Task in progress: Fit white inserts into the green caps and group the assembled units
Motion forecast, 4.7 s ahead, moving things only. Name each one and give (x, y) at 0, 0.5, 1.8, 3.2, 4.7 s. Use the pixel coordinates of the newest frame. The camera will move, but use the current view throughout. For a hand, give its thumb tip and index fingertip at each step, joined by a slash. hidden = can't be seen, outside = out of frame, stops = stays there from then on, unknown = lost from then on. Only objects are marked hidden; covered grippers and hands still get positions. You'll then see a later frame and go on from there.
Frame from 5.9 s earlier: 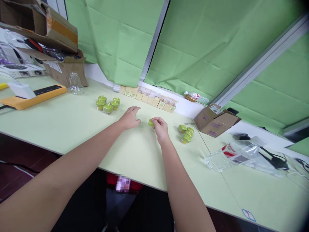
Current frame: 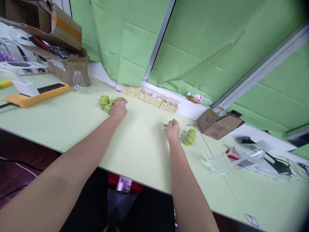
green cap: (174, 121) (147, 123) (155, 121) (151, 126) (152, 125)
white insert: hidden hidden (152, 124) (154, 129) (156, 129)
left hand: (122, 108)/(128, 103) (149, 129)/(153, 121) (150, 131)/(153, 122) (153, 129)/(161, 123) (156, 131)/(159, 124)
right hand: (170, 122)/(172, 118) (152, 120)/(148, 118) (158, 117)/(158, 120) (151, 126)/(152, 127) (156, 126)/(155, 128)

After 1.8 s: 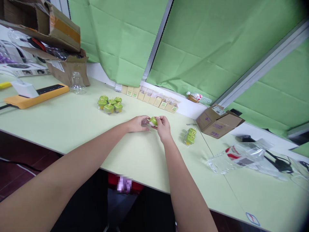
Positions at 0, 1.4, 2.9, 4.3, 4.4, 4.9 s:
green cap: (154, 121) (149, 126) (151, 125) (148, 120) (148, 118) (145, 117)
white insert: (151, 124) (154, 129) (155, 129) hidden hidden hidden
left hand: (149, 130)/(152, 121) (152, 129)/(161, 123) (155, 131)/(158, 124) (150, 123)/(153, 120) (150, 120)/(152, 118) (147, 116)/(149, 113)
right hand: (157, 117)/(157, 119) (151, 126)/(151, 126) (155, 125)/(155, 128) (150, 128)/(150, 123) (151, 126)/(151, 121) (148, 121)/(145, 116)

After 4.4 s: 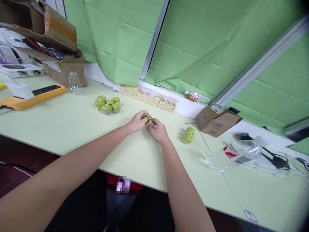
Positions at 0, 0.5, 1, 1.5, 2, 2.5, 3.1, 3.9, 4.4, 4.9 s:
left hand: (148, 120)/(150, 117) (145, 116)/(147, 113) (149, 114)/(152, 116) (144, 109)/(147, 111) (145, 110)/(146, 113) (146, 111)/(147, 114) (145, 108)/(146, 115) (152, 114)/(154, 115) (153, 114)/(150, 117) (152, 113)/(151, 117)
right hand: (149, 126)/(149, 121) (146, 121)/(143, 116) (149, 119)/(146, 120) (156, 116)/(155, 115) (159, 116)/(158, 115) (157, 116)/(157, 118) (157, 116)/(157, 118) (151, 117)/(150, 117) stops

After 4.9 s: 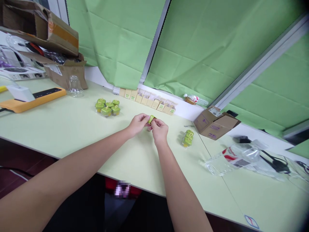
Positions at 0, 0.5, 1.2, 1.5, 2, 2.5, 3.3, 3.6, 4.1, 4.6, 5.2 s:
green cap: (151, 119) (150, 121) (149, 120) (150, 121) (149, 120) (152, 120) (153, 120) (154, 119) (153, 118) (151, 118) (145, 113)
left hand: (151, 116)/(150, 119) (150, 121)/(150, 120) (147, 122)/(148, 122) (147, 121)/(149, 122) (148, 121)/(148, 121) (149, 121)/(149, 122) (151, 120)/(150, 120) (153, 118)/(153, 121) (151, 114)/(154, 118) (150, 114)/(151, 117) (145, 110)/(144, 110)
right hand: (152, 119)/(151, 119) (152, 121)/(150, 120) (152, 121)/(148, 120) (151, 122)/(149, 121) (151, 120)/(150, 119) (152, 119)/(152, 117) (153, 120)/(155, 118) (154, 118)/(155, 116) (153, 118)/(153, 115) (151, 118)/(150, 115) (148, 130)/(148, 124)

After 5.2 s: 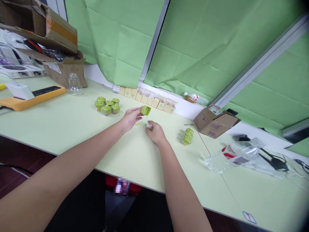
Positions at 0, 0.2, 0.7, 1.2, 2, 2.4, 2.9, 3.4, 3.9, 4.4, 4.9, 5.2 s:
white insert: (149, 126) (151, 123) (150, 120) (153, 116) (149, 114) (149, 113) (148, 113) (146, 115) (148, 115) (147, 114) (148, 114) (150, 115)
right hand: (148, 128)/(148, 122) (149, 125)/(150, 119) (148, 123)/(153, 118) (152, 117)/(154, 113) (149, 116)/(152, 112) (147, 116)/(151, 111) (148, 116)/(151, 111) (147, 117)/(149, 111) (147, 119)/(149, 112) (147, 119)/(148, 111) (147, 119)/(148, 111) (149, 115)/(153, 110)

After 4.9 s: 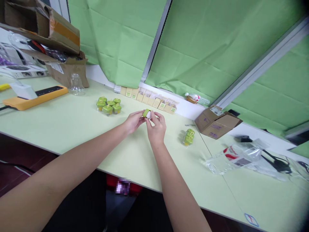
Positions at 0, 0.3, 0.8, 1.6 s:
green cap: (146, 113) (147, 114) (146, 113) (162, 119)
white insert: (149, 115) (151, 115) (148, 115) (162, 123)
left hand: (146, 112)/(148, 111) (147, 110)/(148, 111) (146, 113)/(148, 112) (165, 133)/(160, 135)
right hand: (148, 119)/(149, 111) (150, 116)/(154, 111) (151, 118)/(150, 116) (166, 117)/(164, 119)

